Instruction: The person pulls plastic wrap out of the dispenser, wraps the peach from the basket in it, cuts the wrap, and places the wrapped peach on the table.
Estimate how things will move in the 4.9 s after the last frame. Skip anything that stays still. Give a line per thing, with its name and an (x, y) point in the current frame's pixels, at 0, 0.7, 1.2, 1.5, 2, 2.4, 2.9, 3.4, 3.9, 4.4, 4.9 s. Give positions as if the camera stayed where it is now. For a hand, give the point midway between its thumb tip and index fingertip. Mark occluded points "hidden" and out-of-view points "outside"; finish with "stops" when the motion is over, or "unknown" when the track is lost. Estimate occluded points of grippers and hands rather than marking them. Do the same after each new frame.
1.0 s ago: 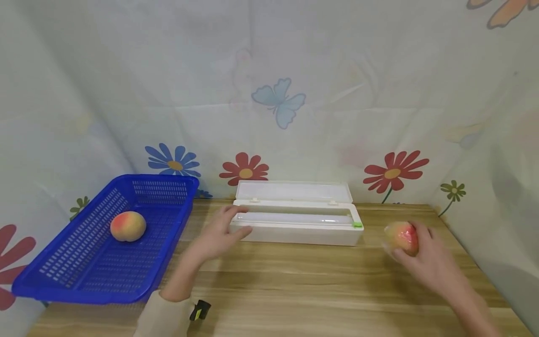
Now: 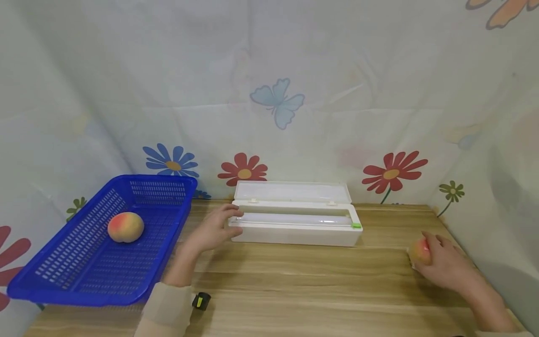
sheet of clear plastic wrap: hidden hidden (291, 220) (290, 219) (291, 218) (292, 218) (292, 215) (291, 211) (293, 207) (294, 203) (296, 200)
left hand: (247, 219) (248, 215) (247, 216) (247, 211) (248, 208) (251, 212) (248, 205) (245, 198) (244, 188) (242, 181) (241, 175)
right hand: (419, 244) (362, 225) (341, 225) (341, 222) (342, 216) (342, 214) (343, 210) (345, 204) (350, 197) (354, 190) (359, 182)

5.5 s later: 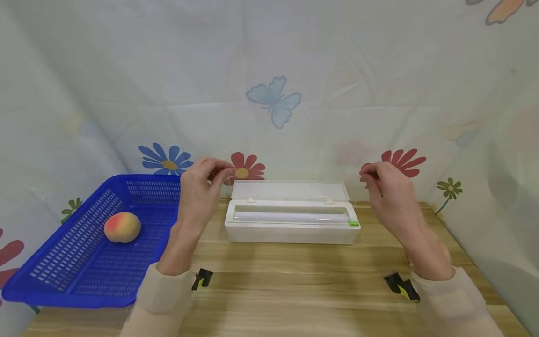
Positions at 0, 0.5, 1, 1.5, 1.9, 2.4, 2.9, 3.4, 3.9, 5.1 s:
sheet of clear plastic wrap: (296, 197) (297, 201) (298, 203) (297, 215) (295, 232) (293, 253) (292, 270) stops
left hand: (236, 169) (231, 179) (228, 184) (227, 208) (230, 231) (237, 272) (237, 297) (232, 307) (238, 305) (214, 254)
right hand: (363, 177) (372, 191) (377, 195) (378, 218) (374, 242) (361, 277) (358, 308) (355, 313) (354, 311) (355, 252)

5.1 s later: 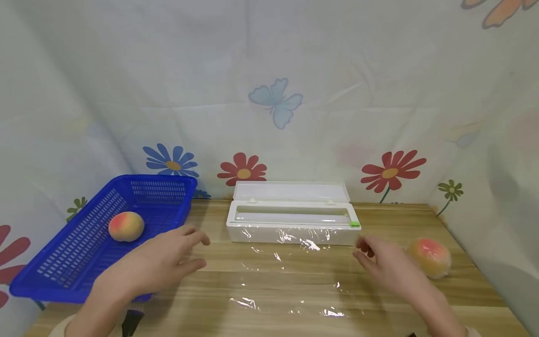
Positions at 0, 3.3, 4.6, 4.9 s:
yellow and red peach: (126, 227) (132, 204) (248, 229) (265, 244)
left hand: (216, 252) (141, 195) (252, 229) (271, 242)
right hand: (356, 252) (356, 231) stops

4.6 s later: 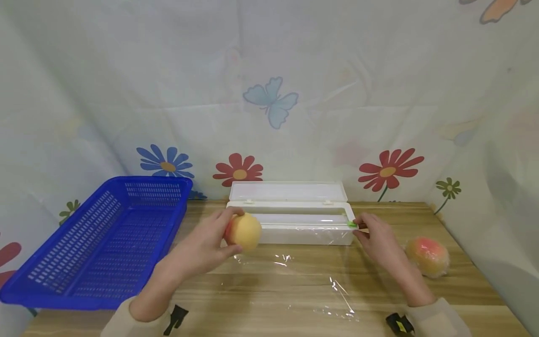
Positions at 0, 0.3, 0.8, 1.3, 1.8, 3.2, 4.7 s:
yellow and red peach: (243, 231) (261, 246) (285, 275) (289, 283) (289, 283) (290, 284) (290, 264)
sheet of clear plastic wrap: (288, 274) (288, 274) (288, 274) (288, 274) (288, 274) (290, 266) (290, 254)
left hand: (248, 231) (268, 244) (293, 269) (295, 277) (286, 278) (255, 288) (260, 270)
right hand: (355, 227) (355, 227) (354, 227) (339, 240) (304, 279) (332, 306) (333, 285)

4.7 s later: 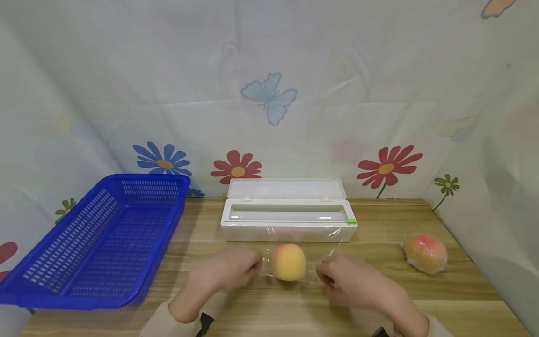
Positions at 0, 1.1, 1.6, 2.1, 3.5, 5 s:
yellow and red peach: (289, 262) (284, 247) (284, 247) (280, 246) (284, 247) (290, 243)
sheet of clear plastic wrap: (289, 252) (292, 244) (291, 243) (287, 237) (288, 235) (290, 234)
left hand: (259, 268) (279, 245) (280, 245) (276, 241) (286, 249) (292, 243)
right hand: (331, 283) (325, 257) (301, 249) (288, 244) (287, 243) (295, 228)

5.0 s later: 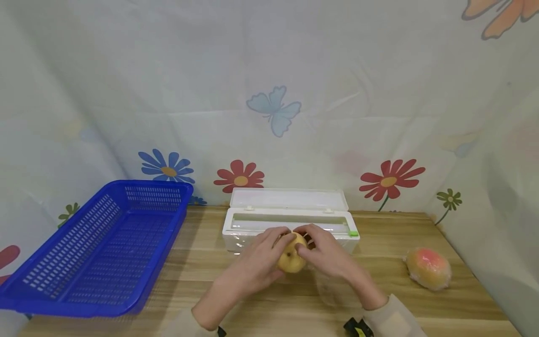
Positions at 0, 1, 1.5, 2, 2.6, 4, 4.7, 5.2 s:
yellow and red peach: (292, 253) (292, 247) (292, 242) (293, 238) (293, 234) (292, 228) stops
sheet of clear plastic wrap: (292, 243) (292, 241) (293, 239) (294, 236) (300, 234) (307, 226) stops
left hand: (294, 252) (292, 245) (296, 248) (298, 246) (298, 238) (297, 229) (296, 228) (296, 223)
right hand: (297, 237) (297, 238) (300, 231) (301, 228) (321, 248) (358, 217) (345, 228) (341, 228)

